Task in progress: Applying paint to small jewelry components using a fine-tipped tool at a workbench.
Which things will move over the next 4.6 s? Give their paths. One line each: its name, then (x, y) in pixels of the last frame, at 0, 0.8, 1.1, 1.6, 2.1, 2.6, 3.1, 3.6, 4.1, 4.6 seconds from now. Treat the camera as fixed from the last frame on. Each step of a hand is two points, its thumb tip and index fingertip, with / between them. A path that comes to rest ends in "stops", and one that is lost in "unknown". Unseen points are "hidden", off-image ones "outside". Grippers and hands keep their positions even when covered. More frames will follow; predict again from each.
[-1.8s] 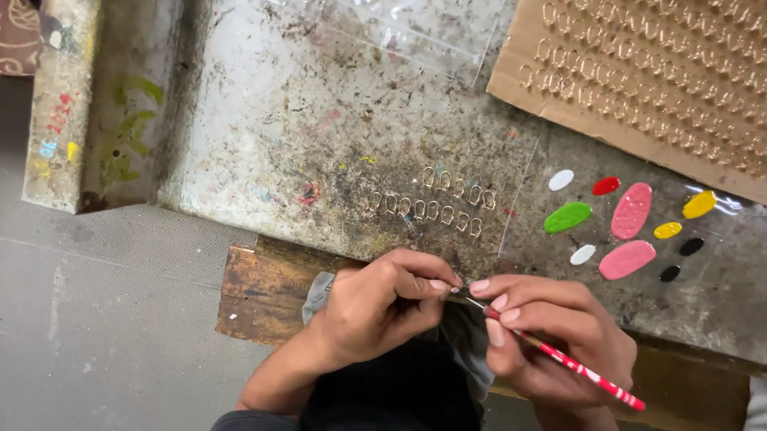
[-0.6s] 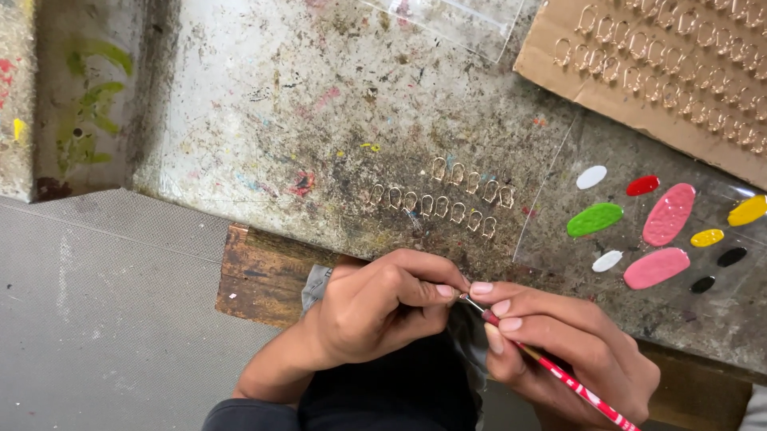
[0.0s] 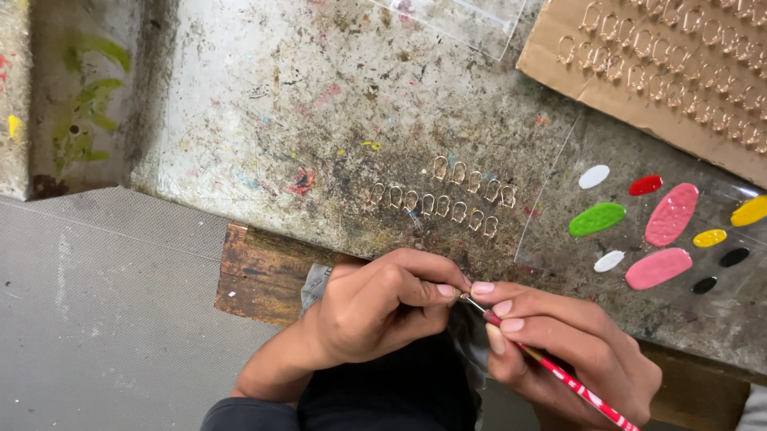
red fine-tipped paintbrush: (552, 368) (552, 368) (555, 376) (557, 384) (565, 393) (590, 395) (586, 392) (585, 392) outside outside
left hand: (451, 305)/(432, 297) (451, 305)/(432, 297) (450, 303)/(442, 293) (443, 300)/(452, 292) (442, 298)/(451, 291) (449, 296)/(452, 296) (457, 301)/(454, 299) (459, 301)/(453, 300) (449, 293)/(448, 295) (448, 283)/(444, 286)
right hand: (492, 329)/(509, 328) (492, 330)/(510, 328) (496, 335)/(518, 336) (495, 338)/(517, 340) (502, 344)/(522, 341) (528, 342)/(558, 346) (529, 337)/(560, 341) (527, 337)/(560, 345) outside outside

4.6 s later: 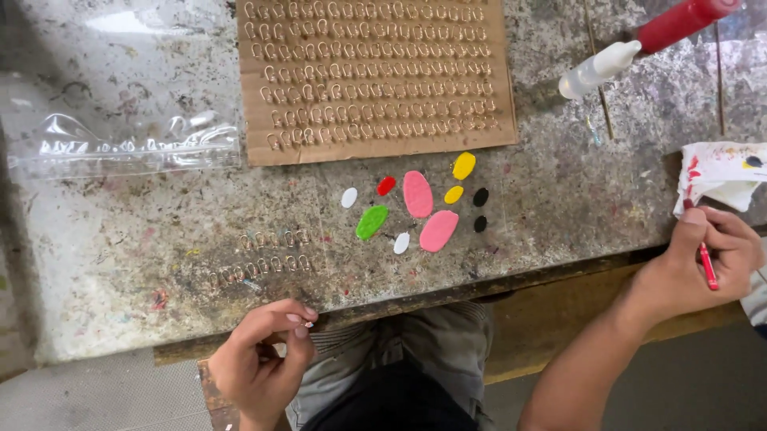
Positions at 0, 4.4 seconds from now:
red fine-tipped paintbrush: (701, 243) (649, 264)
left hand: (297, 319)/(293, 323) outside
right hand: (701, 212)/(694, 225) (656, 256)/(660, 247)

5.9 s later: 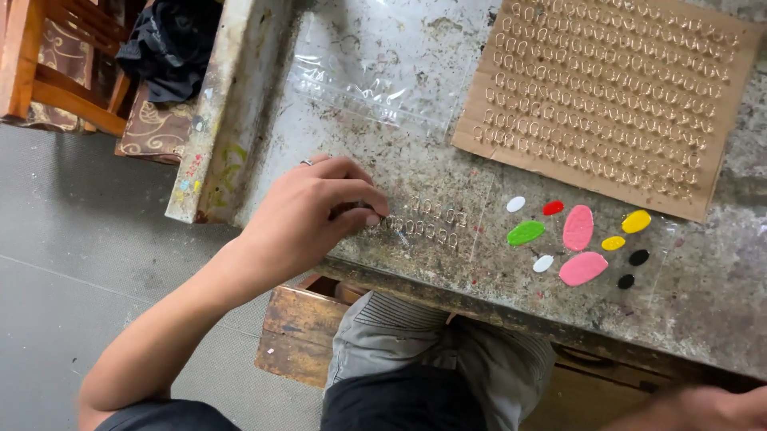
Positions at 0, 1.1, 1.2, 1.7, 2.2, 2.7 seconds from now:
red fine-tipped paintbrush: hidden outside outside (704, 340) (691, 326) (643, 358)
small gold earring hook: (383, 219) (377, 304) (381, 312) (432, 306) (430, 304) (434, 293)
left hand: (374, 217)/(386, 212) (382, 296)/(383, 310) (387, 302)/(384, 308) (433, 295)/(429, 298) (429, 288)/(429, 294) (431, 279)/(431, 283)
right hand: outside/(766, 396) outside outside (658, 308)/(681, 313) (649, 289)/(662, 300) (597, 334)/(605, 329)

